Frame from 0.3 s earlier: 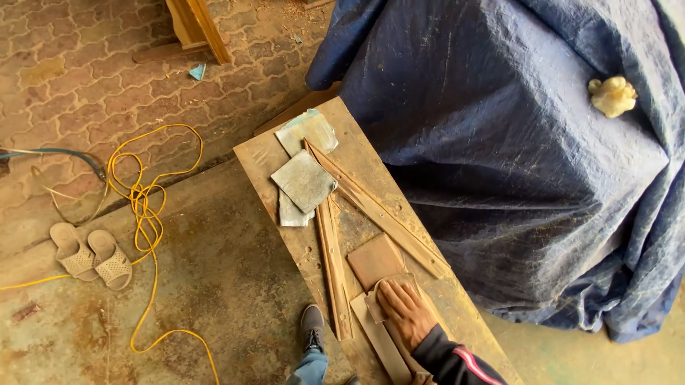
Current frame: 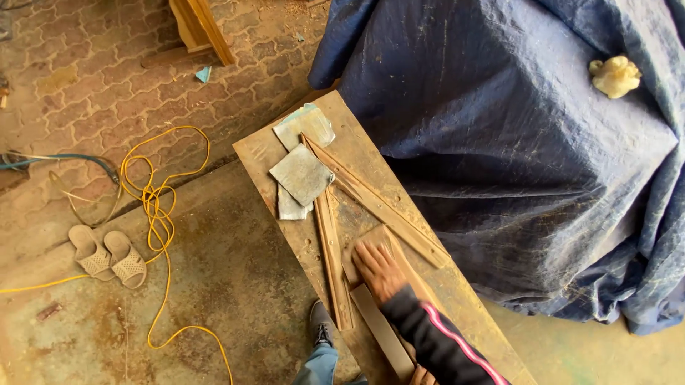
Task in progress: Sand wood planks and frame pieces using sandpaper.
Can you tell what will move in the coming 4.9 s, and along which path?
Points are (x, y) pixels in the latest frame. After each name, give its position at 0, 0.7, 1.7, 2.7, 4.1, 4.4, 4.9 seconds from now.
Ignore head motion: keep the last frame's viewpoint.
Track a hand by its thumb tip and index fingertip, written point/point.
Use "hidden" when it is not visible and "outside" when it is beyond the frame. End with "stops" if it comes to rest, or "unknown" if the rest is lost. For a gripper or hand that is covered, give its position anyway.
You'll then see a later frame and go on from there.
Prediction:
blue-grey sandpaper piece: hidden (382, 272) (352, 238) (358, 233) (357, 233) (347, 231) (350, 227)
brown sandpaper piece: (362, 265) (440, 332) (436, 376) (367, 303) (372, 292) (358, 256) (366, 258)
left hand: outside/(426, 368) (376, 290)/(378, 267) (353, 263)/(349, 237) (351, 255)/(352, 232) (349, 244)/(353, 232) (341, 241)/(342, 230) (344, 250)/(346, 230)
right hand: (368, 276)/(353, 254) (449, 347)/(440, 326) (429, 380)/(436, 365) (375, 324)/(367, 294) (374, 311)/(368, 280) (354, 270)/(352, 242) (366, 274)/(366, 248)

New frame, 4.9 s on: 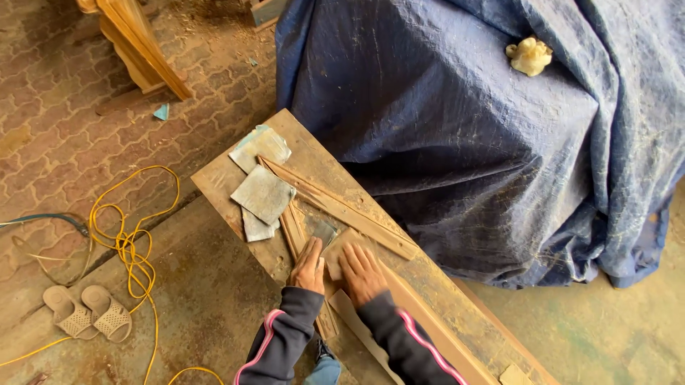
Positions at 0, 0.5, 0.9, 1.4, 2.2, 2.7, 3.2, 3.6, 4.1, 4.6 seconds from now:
blue-grey sandpaper piece: (321, 235) (367, 274) (360, 257) (350, 230) (350, 250) (335, 251) (396, 307) (434, 332) (416, 308) (398, 292)
brown sandpaper piece: (342, 261) (435, 360) (436, 362) (433, 362) (431, 360) (431, 360) outside outside outside outside
left hand: (320, 259)/(317, 239) (361, 298)/(362, 271) (366, 281)/(358, 255) (352, 251)/(347, 227) (353, 272)/(347, 249) (338, 276)/(334, 251) (381, 333)/(382, 312) (425, 356)/(431, 332) (413, 331)/(416, 310) (398, 314)/(402, 294)
right hand: (347, 277)/(341, 252) (427, 369)/(432, 350) (430, 369)/(432, 350) (420, 375)/(429, 353) (429, 370)/(429, 350) (427, 372)/(428, 351) outside/(447, 375) outside outside outside

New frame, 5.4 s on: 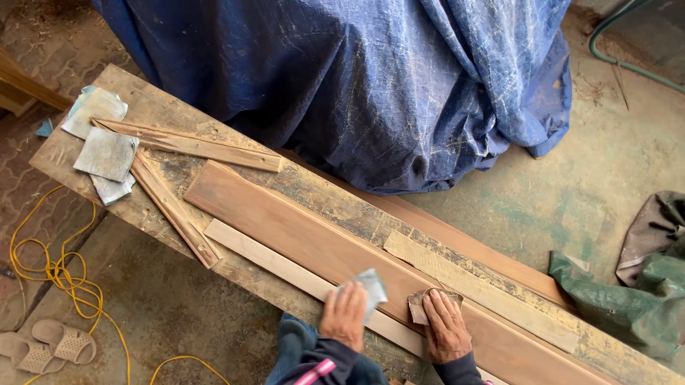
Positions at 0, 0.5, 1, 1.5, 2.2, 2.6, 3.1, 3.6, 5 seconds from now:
blue-grey sandpaper piece: (366, 291) (369, 289) (380, 293) (346, 268) (366, 296) (364, 293) (351, 281) (356, 285) (289, 224)
left hand: (358, 314)/(361, 290) (364, 312)/(363, 286) (374, 310)/(369, 288) (348, 290)/(341, 270) (357, 313)/(359, 289) (364, 317)/(361, 294) (343, 305)/(345, 284) (352, 310)/(351, 286) (284, 240)/(280, 229)

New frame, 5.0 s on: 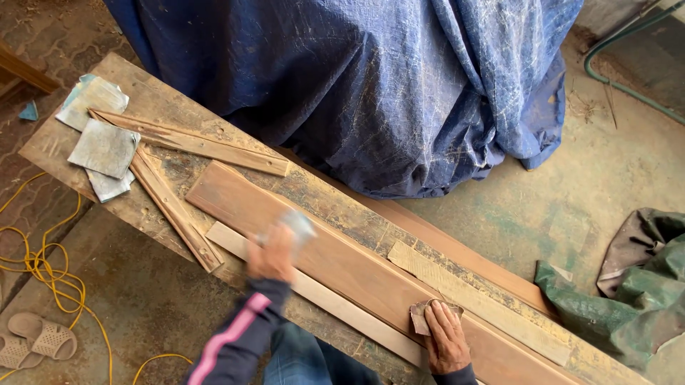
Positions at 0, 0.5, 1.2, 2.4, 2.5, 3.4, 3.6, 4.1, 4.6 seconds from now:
blue-grey sandpaper piece: (292, 228) (323, 247) (230, 203) (230, 197) (290, 216) (310, 222) (322, 230) (227, 211) (229, 213)
left hand: (287, 244)/(284, 233) (311, 267)/(316, 248) (242, 231)/(238, 212) (238, 217)/(227, 196) (295, 239)/(286, 217) (306, 244)/(308, 223) (325, 258)/(319, 231) (234, 235)/(226, 214) (236, 237)/(225, 215)

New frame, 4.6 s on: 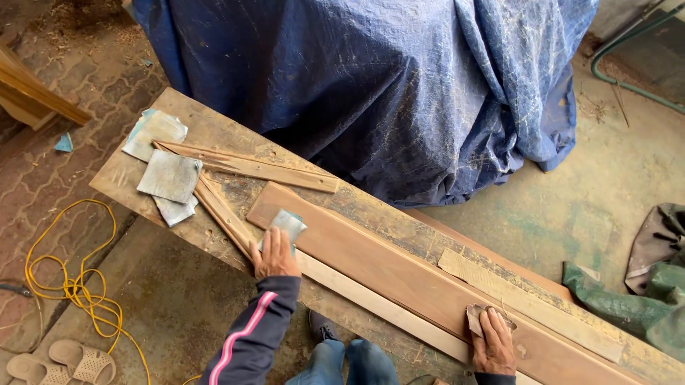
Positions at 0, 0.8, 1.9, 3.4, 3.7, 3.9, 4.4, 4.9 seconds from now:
blue-grey sandpaper piece: (285, 228) (400, 305) (261, 211) (477, 324) (366, 273) (413, 287) (383, 265) (424, 273)
brown sandpaper piece: (487, 320) (488, 320) (489, 319) (541, 365) (550, 365) stops
left hand: (291, 250)/(283, 230) (392, 325)/(394, 302) (275, 231)/(261, 214) (465, 344)/(457, 323) (377, 294)/(371, 283) (416, 305)/(413, 291) (395, 287)/(387, 271) (432, 293)/(422, 274)
right hand: (477, 333)/(483, 313) (476, 332)/(484, 313) (477, 331)/(485, 312) (535, 379)/(538, 358) (547, 381)/(546, 359) stops

